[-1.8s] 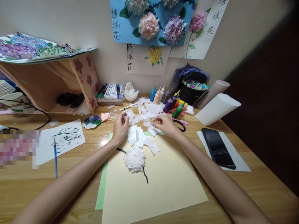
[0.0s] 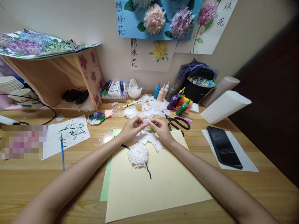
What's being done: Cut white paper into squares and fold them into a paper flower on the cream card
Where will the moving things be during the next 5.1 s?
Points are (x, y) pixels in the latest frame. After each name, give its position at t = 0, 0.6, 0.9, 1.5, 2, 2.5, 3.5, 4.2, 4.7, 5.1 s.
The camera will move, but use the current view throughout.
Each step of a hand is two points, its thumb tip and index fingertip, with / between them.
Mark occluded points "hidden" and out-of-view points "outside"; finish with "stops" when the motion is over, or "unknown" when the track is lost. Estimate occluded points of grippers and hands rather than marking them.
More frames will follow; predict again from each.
white paper square: (146, 123) (144, 124) (146, 123) (146, 125) (146, 125) (146, 125) (146, 126) (145, 125) (146, 125) (154, 116)
left hand: (146, 124)/(144, 125) (144, 125)/(142, 122) (145, 125)/(144, 125) (144, 125)/(141, 127) (144, 126)/(143, 126) (144, 126)/(144, 127) (145, 127)/(144, 126) (144, 126)/(142, 129) (144, 125)/(145, 125) (131, 113)/(132, 112)
right hand: (149, 123)/(147, 124) (146, 125)/(145, 126) (147, 124)/(144, 127) (145, 128)/(144, 128) (146, 127)/(145, 129) (147, 127)/(145, 129) (148, 125)/(146, 128) (146, 128)/(146, 128) (147, 125)/(148, 127) (155, 118)/(155, 113)

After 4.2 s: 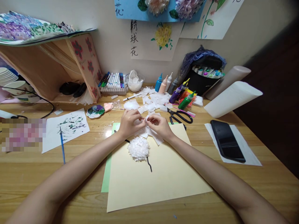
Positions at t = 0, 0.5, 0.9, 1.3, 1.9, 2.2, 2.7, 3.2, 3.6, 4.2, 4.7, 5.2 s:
white paper square: (146, 119) (147, 118) (155, 109) hidden hidden hidden hidden hidden hidden hidden hidden hidden
white paper square: hidden hidden (144, 125) (142, 125) (145, 117) (145, 119) (146, 119) (146, 119) (146, 119) (146, 119) (152, 113) hidden
left hand: (145, 120)/(142, 122) (145, 118)/(146, 118) (131, 107)/(132, 106) (135, 109)/(137, 110) (143, 113)/(142, 115) (143, 116)/(141, 119) (146, 120)/(145, 118) (144, 119)/(142, 121) (144, 119)/(143, 121) (145, 119)/(146, 118) (135, 109)/(135, 111) (129, 107)/(129, 105)
right hand: (146, 122)/(147, 121) (148, 119)/(149, 121) (156, 111)/(157, 106) (142, 124)/(145, 125) (149, 118)/(150, 119) (148, 118)/(148, 122) (148, 118)/(146, 121) (147, 119)/(145, 119) (147, 120)/(146, 120) (148, 119)/(147, 119) (155, 113)/(153, 114) (146, 126)/(146, 122)

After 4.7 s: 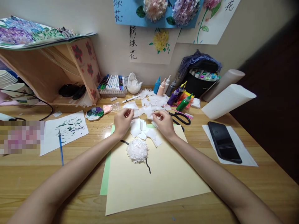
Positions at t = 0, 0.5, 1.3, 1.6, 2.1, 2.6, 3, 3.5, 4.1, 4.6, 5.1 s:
white paper square: (144, 130) (146, 128) (148, 124) (147, 125) (141, 117) (144, 121) stops
left hand: (134, 111)/(134, 113) (128, 109)/(128, 107) (148, 126)/(151, 122) (150, 128)/(148, 124) (146, 119)/(140, 122) (145, 120)/(142, 122) (145, 121)/(144, 120) (143, 122)/(141, 123) stops
right hand: (154, 115)/(152, 116) (145, 128)/(145, 124) (148, 126)/(148, 125) (146, 127)/(146, 128) (147, 121)/(146, 122) (147, 122)/(148, 124) (147, 120)/(146, 122) (146, 122)/(145, 123) stops

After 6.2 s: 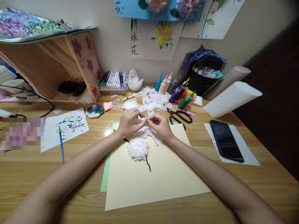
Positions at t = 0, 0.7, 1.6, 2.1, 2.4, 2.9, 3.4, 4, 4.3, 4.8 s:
white paper square: (146, 118) (145, 116) (145, 117) (144, 116) (145, 116) (144, 114) (148, 115) (145, 112) (146, 114) (146, 117)
left hand: (145, 119)/(144, 119) (143, 115)/(142, 118) (144, 115)/(142, 119) (142, 114)/(140, 117) (142, 114)/(140, 117) (139, 110)/(137, 114) (134, 109)/(133, 112) (141, 112)/(139, 116) (145, 116)/(144, 120) (146, 118)/(145, 121)
right hand: (148, 120)/(147, 122) (147, 120)/(147, 122) (147, 120)/(147, 120) (147, 120)/(147, 120) (147, 120)/(149, 120) (149, 118)/(152, 120) (153, 117)/(155, 119) (151, 115)/(152, 118) (147, 117)/(147, 122) (148, 117)/(150, 123)

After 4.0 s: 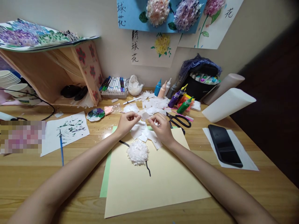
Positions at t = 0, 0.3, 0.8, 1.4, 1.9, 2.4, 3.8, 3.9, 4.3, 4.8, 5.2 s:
white paper square: (145, 116) (146, 119) (146, 121) (145, 117) (145, 118) (143, 120) (146, 110) hidden hidden hidden hidden
white paper square: hidden hidden hidden hidden hidden hidden (155, 124) (154, 123) (150, 121) (150, 122) (149, 126)
left hand: (141, 117)/(139, 120) (145, 121)/(144, 124) (147, 122)/(145, 125) (143, 117)/(141, 121) (142, 118)/(140, 121) (139, 116)/(138, 119) (129, 110)/(129, 107) (129, 111)/(128, 106) (140, 120)/(142, 120) (148, 127)/(146, 127) (148, 127)/(146, 128)
right hand: (150, 119)/(152, 122) (147, 122)/(147, 126) (148, 121)/(150, 128) (151, 120)/(151, 122) (150, 122)/(149, 121) (149, 127)/(147, 128) (148, 112)/(149, 113) (154, 124)/(154, 124) (154, 125)/(154, 127) (150, 127)/(149, 126) (147, 132)/(149, 126)

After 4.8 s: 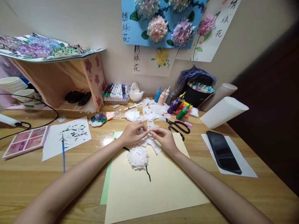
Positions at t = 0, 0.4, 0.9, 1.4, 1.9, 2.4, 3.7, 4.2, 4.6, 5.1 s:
right hand: (151, 133)/(149, 132) (148, 137)/(150, 132) (155, 128)/(154, 129) (151, 132)/(151, 133) (154, 130)/(153, 131) (151, 133)/(150, 134) (151, 132)/(148, 134) (150, 134)/(148, 133) (153, 130)/(152, 134) (153, 131)/(153, 131)

